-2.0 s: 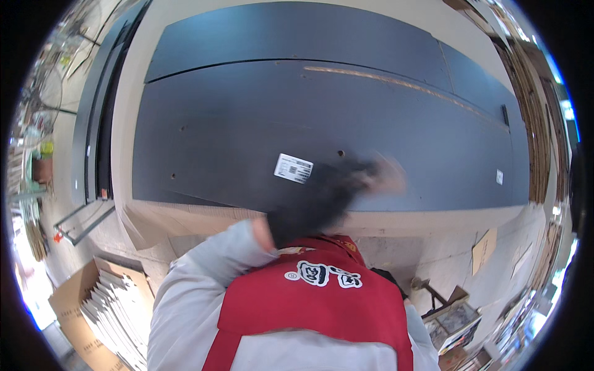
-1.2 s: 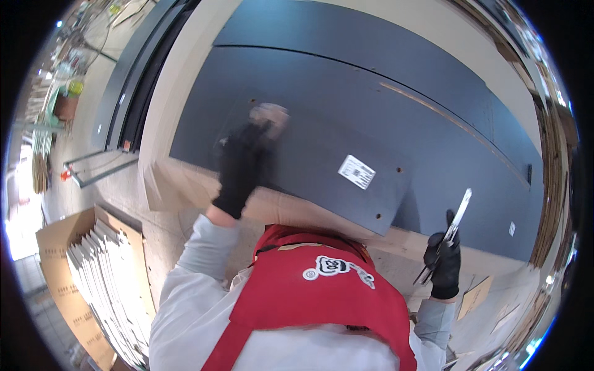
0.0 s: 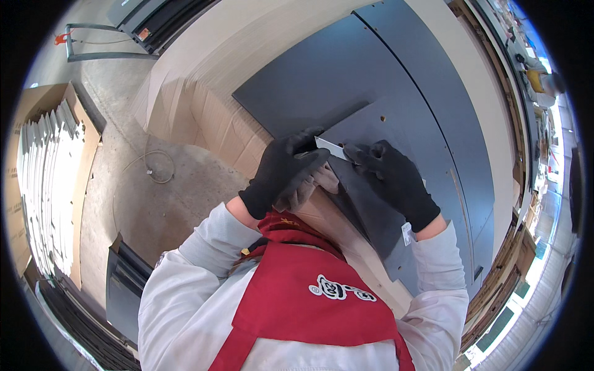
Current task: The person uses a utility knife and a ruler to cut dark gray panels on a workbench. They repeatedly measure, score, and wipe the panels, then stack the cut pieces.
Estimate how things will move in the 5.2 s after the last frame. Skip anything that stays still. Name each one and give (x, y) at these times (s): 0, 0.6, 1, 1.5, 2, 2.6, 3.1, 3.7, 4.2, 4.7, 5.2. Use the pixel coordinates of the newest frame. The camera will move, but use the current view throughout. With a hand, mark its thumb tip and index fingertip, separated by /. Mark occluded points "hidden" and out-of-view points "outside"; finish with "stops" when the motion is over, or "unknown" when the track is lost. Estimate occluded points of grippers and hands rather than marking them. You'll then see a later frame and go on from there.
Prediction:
beige cleaning rag: (308, 185) (311, 180) (299, 180) (376, 116) (367, 225) (284, 163) (268, 194) (294, 198) (301, 204) (259, 163) (264, 156)
utility knife: (351, 156) (383, 132) (409, 130) (359, 226) (324, 277) (389, 276) (295, 207) (314, 217) (348, 245) (368, 262) (388, 289)
small dark gray panel: (382, 172) (381, 176) (378, 173) (384, 197) (384, 197) (384, 196) (386, 197) (389, 198) (389, 198) (362, 176) (368, 176)
left hand: (320, 152)/(320, 134) (317, 147)/(318, 136) (308, 151)/(310, 141) (382, 125)/(393, 99) (352, 243)/(368, 242) (289, 158)/(305, 154) (291, 190)/(308, 186) (307, 183)/(306, 191) (299, 203)/(312, 196) (261, 163)/(277, 158) (273, 150)/(276, 147)
right hand: (366, 172)/(355, 155) (386, 146)/(387, 137) (404, 142)/(409, 126) (322, 295)/(317, 291) (329, 278)/(319, 276) (392, 271)/(395, 266) (275, 230)/(302, 208) (290, 235)/(316, 219) (328, 255)/(339, 247) (355, 263)/(354, 262) (390, 284)/(398, 281)

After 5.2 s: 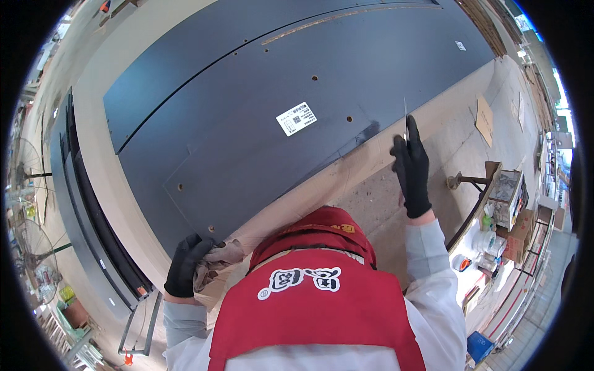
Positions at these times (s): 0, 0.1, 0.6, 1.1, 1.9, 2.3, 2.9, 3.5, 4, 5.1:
beige cleaning rag: (218, 260) (215, 258) (191, 171) (272, 182) (168, 266) (161, 249) (167, 174) (220, 139) (282, 119) (182, 204)
utility knife: (407, 139) (383, 131) (374, 145) (378, 152) (401, 137) (401, 134) (364, 112) (372, 140) (373, 149) (379, 141)
small dark gray panel: (260, 153) (257, 151) (257, 152) (262, 157) (260, 155) (254, 186) (251, 151) (250, 147) (256, 146) (260, 150)
left hand: (213, 254)/(215, 247) (206, 245)/(211, 244) (189, 171)/(177, 157) (283, 208)/(287, 188) (162, 265)/(154, 261) (147, 250)/(164, 215) (155, 166)/(158, 160) (238, 130)/(232, 106) (303, 124)/(314, 100) (187, 213)/(180, 198)
right hand: (399, 137)/(401, 122) (375, 126)/(372, 117) (360, 146)/(359, 139) (365, 147)/(364, 141) (392, 130)/(382, 122) (389, 115)/(371, 111) (348, 112)/(350, 117) (356, 137)/(354, 126) (361, 138)/(352, 135) (359, 137)/(358, 124)

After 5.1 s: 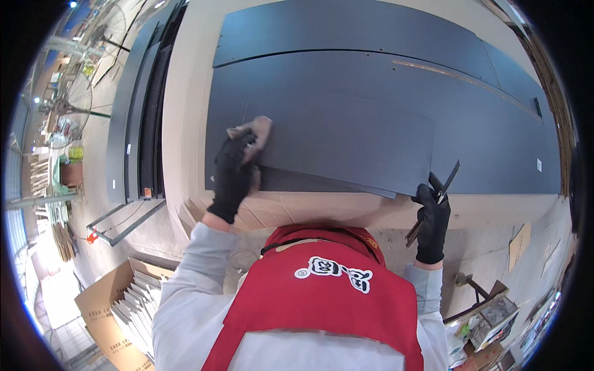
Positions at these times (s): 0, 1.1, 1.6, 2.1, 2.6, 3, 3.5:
beige cleaning rag: (251, 144) (261, 222) (288, 202) (289, 198) (289, 193) stops
utility knife: (437, 199) (446, 165) (293, 158) (298, 157) (302, 141) (300, 115) (304, 113)
small dark gray panel: (345, 144) (328, 140) (318, 136) (315, 133) (320, 137) (319, 143) (321, 144)
left hand: (249, 154)/(253, 138) (256, 211)/(261, 201) (279, 173)/(269, 151) (276, 172)/(272, 155) (273, 169)/(272, 156) stops
right hand: (425, 186)/(429, 175) (433, 162)/(442, 137) (312, 158)/(288, 153) (317, 159)/(295, 156) (317, 148)/(314, 139) (305, 123)/(311, 117) (308, 122)/(304, 109)

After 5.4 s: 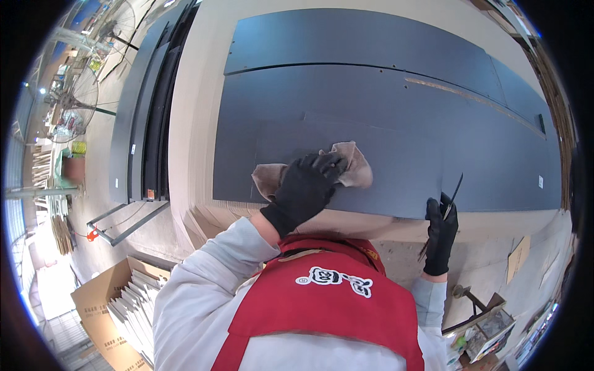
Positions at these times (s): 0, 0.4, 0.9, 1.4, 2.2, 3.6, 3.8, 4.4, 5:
beige cleaning rag: (320, 169) (357, 142) (378, 144) (399, 182) (339, 196) (268, 195) (264, 225) (217, 155) (234, 144)
utility knife: (445, 215) (442, 214) (432, 223) (425, 228) (440, 224) (452, 226) (453, 226) (409, 252) (389, 247)
small dark gray panel: (362, 167) (356, 165) (375, 164) (385, 174) (351, 168) (372, 157) (374, 159) (329, 166) (384, 196)
left hand: (311, 166)/(320, 149) (391, 146)/(395, 129) (401, 151)/(411, 133) (412, 207)/(430, 196) (357, 225)/(375, 214) (254, 209)/(267, 196) (253, 223)/(259, 211) (217, 142)/(219, 127) (236, 125)/(246, 122)
right hand: (431, 200)/(438, 194) (431, 200)/(437, 196) (425, 208)/(425, 205) (437, 215)/(421, 206) (439, 208)/(435, 202) (448, 208)/(446, 210) (448, 210)/(447, 209) (390, 250)/(401, 244) (373, 238)/(371, 242)

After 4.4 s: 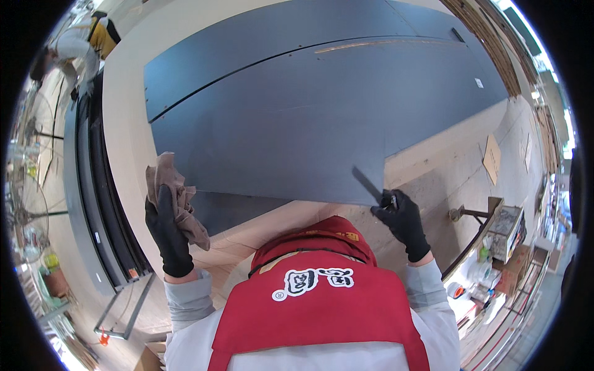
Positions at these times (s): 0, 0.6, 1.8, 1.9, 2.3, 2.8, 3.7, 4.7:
beige cleaning rag: (175, 199) (179, 182) (367, 93) stops
utility knife: (394, 201) (373, 206) (476, 234) (480, 233) (493, 253) (506, 247) hidden hidden
small dark gray panel: (283, 153) (285, 147) hidden hidden hidden hidden (254, 142) (254, 142)
left hand: (170, 187)/(165, 173) (180, 163)/(188, 157) (435, 103)/(434, 92) (449, 100)/(447, 91) (481, 125)/(482, 121) (493, 159)/(490, 155) (494, 182)/(491, 176) (471, 186)/(466, 181)
right hand: (375, 209)/(383, 199) (355, 206)/(354, 210) (475, 227)/(471, 224) (480, 226)/(477, 225) (497, 245)/(493, 244) (506, 242)/(505, 245) (504, 230)/(505, 230) (503, 191)/(503, 189)

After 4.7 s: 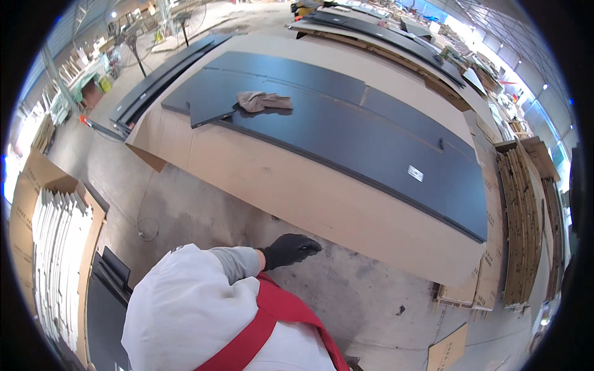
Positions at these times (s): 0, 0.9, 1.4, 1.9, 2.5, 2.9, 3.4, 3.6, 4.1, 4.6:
utility knife: hidden (264, 157) (259, 147) (257, 140) (257, 140) (259, 134) (242, 140) (241, 139) (241, 138) (250, 143)
small dark gray panel: (213, 97) (222, 109) (219, 118) (218, 124) stops
gray touch-up crayon with white wrapper: hidden (251, 159) (246, 150) (246, 146) (246, 144) (240, 149) (232, 149) hidden hidden hidden
left hand: (317, 253)/(320, 249) (223, 134)/(229, 134) (207, 138)/(214, 138) (239, 138)/(238, 139) (239, 138)/(238, 139) (235, 143)/(237, 144) stops
right hand: (400, 351)/(404, 352) (248, 166)/(254, 159) (247, 153)/(248, 148) (248, 152)/(246, 143) (249, 150)/(247, 141) (249, 142)/(253, 142) (238, 136)/(235, 148) (238, 135)/(234, 147) (237, 134)/(235, 146) (244, 140)/(242, 151)

